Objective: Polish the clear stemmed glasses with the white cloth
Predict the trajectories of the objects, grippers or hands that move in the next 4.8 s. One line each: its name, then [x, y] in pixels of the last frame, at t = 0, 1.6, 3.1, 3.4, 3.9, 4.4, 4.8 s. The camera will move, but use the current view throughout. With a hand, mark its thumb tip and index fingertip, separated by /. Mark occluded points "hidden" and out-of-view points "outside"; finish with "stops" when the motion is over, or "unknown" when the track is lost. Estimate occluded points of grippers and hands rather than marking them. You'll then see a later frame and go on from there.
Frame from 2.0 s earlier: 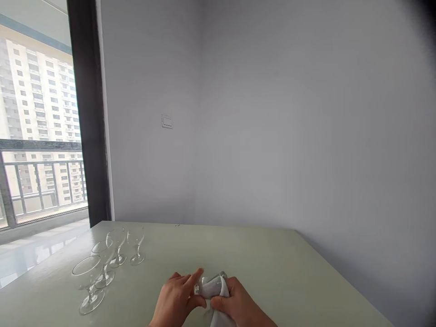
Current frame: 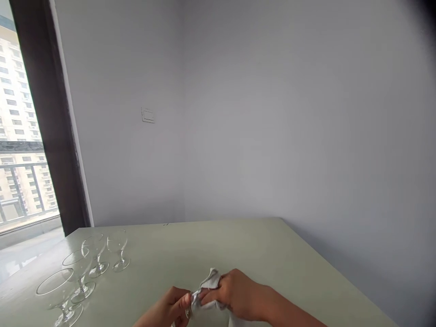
white cloth: [210, 291] [195, 284] [192, 304] [177, 320] [188, 312] stops
clear stemmed glass: [198, 298] [195, 267] [172, 274] [161, 272] [220, 248] [267, 233] [265, 236]
left hand: [192, 293]/[192, 320] [195, 287]/[192, 266] [175, 269]/[176, 267] [164, 262]/[154, 254] [196, 285]/[189, 267] [192, 291]/[194, 286] [177, 280]/[173, 270]
right hand: [223, 304]/[206, 305] [198, 281]/[191, 272] [189, 299]/[186, 297] [182, 319]/[184, 304] [217, 262]/[218, 268] [263, 242]/[266, 246] [266, 247]/[265, 248]

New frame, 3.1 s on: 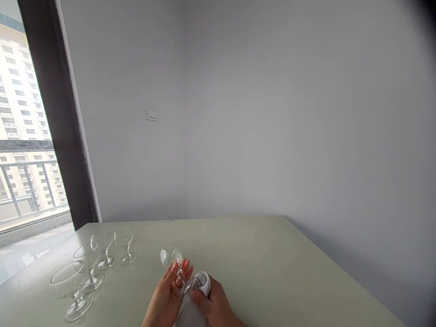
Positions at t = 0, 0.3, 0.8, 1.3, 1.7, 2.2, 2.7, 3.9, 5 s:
white cloth: [196, 298] [182, 312] [192, 306] [192, 306] [192, 306] [192, 306] hidden [201, 283] [214, 280]
clear stemmed glass: [176, 268] [166, 266] [223, 245] [271, 231] stops
clear stemmed glass: [126, 245] [126, 245] [126, 245] [126, 245] [126, 245] [122, 243] [138, 239] [187, 263] [202, 263]
left hand: [180, 264]/[181, 262] [169, 257]/[159, 249] [200, 280]/[193, 262] [196, 285]/[198, 281] [181, 274]/[178, 264] [134, 241]/[112, 247] [146, 240]/[140, 238] [183, 268]/[189, 249] [197, 272]/[200, 258]
right hand: [193, 293]/[191, 291] [186, 311]/[189, 298] [221, 258]/[221, 265] [266, 240]/[270, 244] [270, 245]/[269, 246] [217, 283]/[219, 295] unknown

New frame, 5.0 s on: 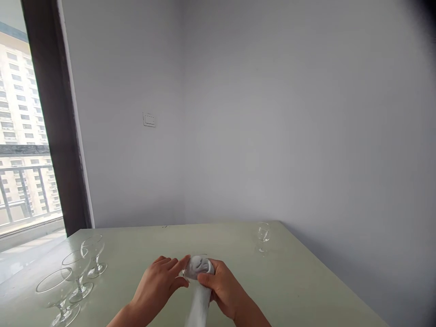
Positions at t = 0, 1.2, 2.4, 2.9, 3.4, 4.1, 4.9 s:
white cloth: [200, 286] [197, 277] [202, 265] [197, 265] [188, 285] [187, 288] [185, 291]
clear stemmed glass: [191, 269] [178, 294] [195, 279] [187, 276] [179, 274] [179, 279] [169, 272]
left hand: [187, 279]/[191, 264] [173, 281]/[185, 310] [189, 279]/[191, 271] unknown
right hand: [198, 276]/[196, 272] [203, 293]/[181, 287] [216, 248]/[206, 260] [191, 293]/[182, 271] [186, 296]/[178, 296] unknown

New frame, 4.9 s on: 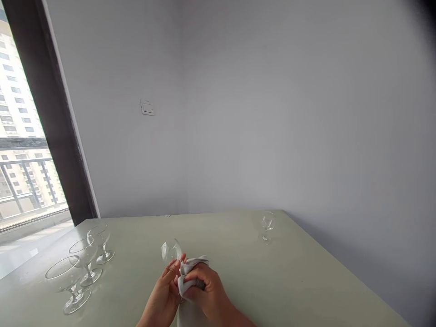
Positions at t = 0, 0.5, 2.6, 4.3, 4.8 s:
white cloth: [191, 278] [191, 295] [206, 295] hidden [210, 260]
clear stemmed glass: [174, 260] [169, 261] [287, 226] stops
clear stemmed glass: [69, 283] [69, 283] [69, 283] [161, 255] [196, 257]
left hand: [182, 263]/[179, 258] [186, 263]/[175, 256] [205, 296]/[208, 273] [169, 261]/[163, 253] [195, 262]/[189, 246]
right hand: [183, 295]/[183, 285] [194, 268]/[174, 287] [286, 237]/[290, 238] unknown

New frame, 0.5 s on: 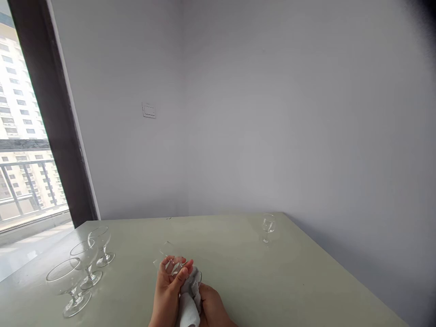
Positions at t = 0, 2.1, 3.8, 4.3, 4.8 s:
white cloth: [191, 298] [206, 298] hidden [210, 263] [199, 273]
clear stemmed glass: [170, 263] [287, 229] stops
clear stemmed glass: [69, 286] [69, 286] [162, 257] [196, 259] [193, 265]
left hand: [186, 266]/[175, 259] [205, 300]/[208, 276] [169, 264]/[163, 256] [195, 265]/[189, 248] [188, 270]/[189, 251]
right hand: [194, 271]/[174, 290] [286, 239]/[290, 240] unknown

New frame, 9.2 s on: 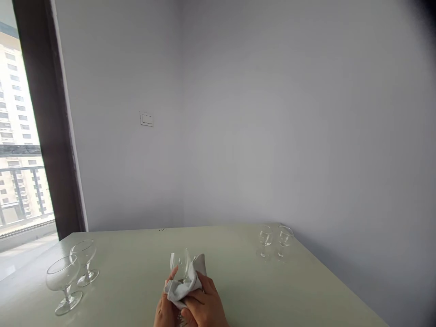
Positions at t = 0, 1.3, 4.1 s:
white cloth: [185, 284] [179, 300] outside
clear stemmed glass: [181, 274] [170, 285] [248, 245]
left hand: [170, 279]/[178, 269] [180, 277]/[185, 286] [191, 300]/[194, 297]
right hand: [183, 307]/[177, 298] [173, 322]/[162, 319] [209, 309]/[209, 313]

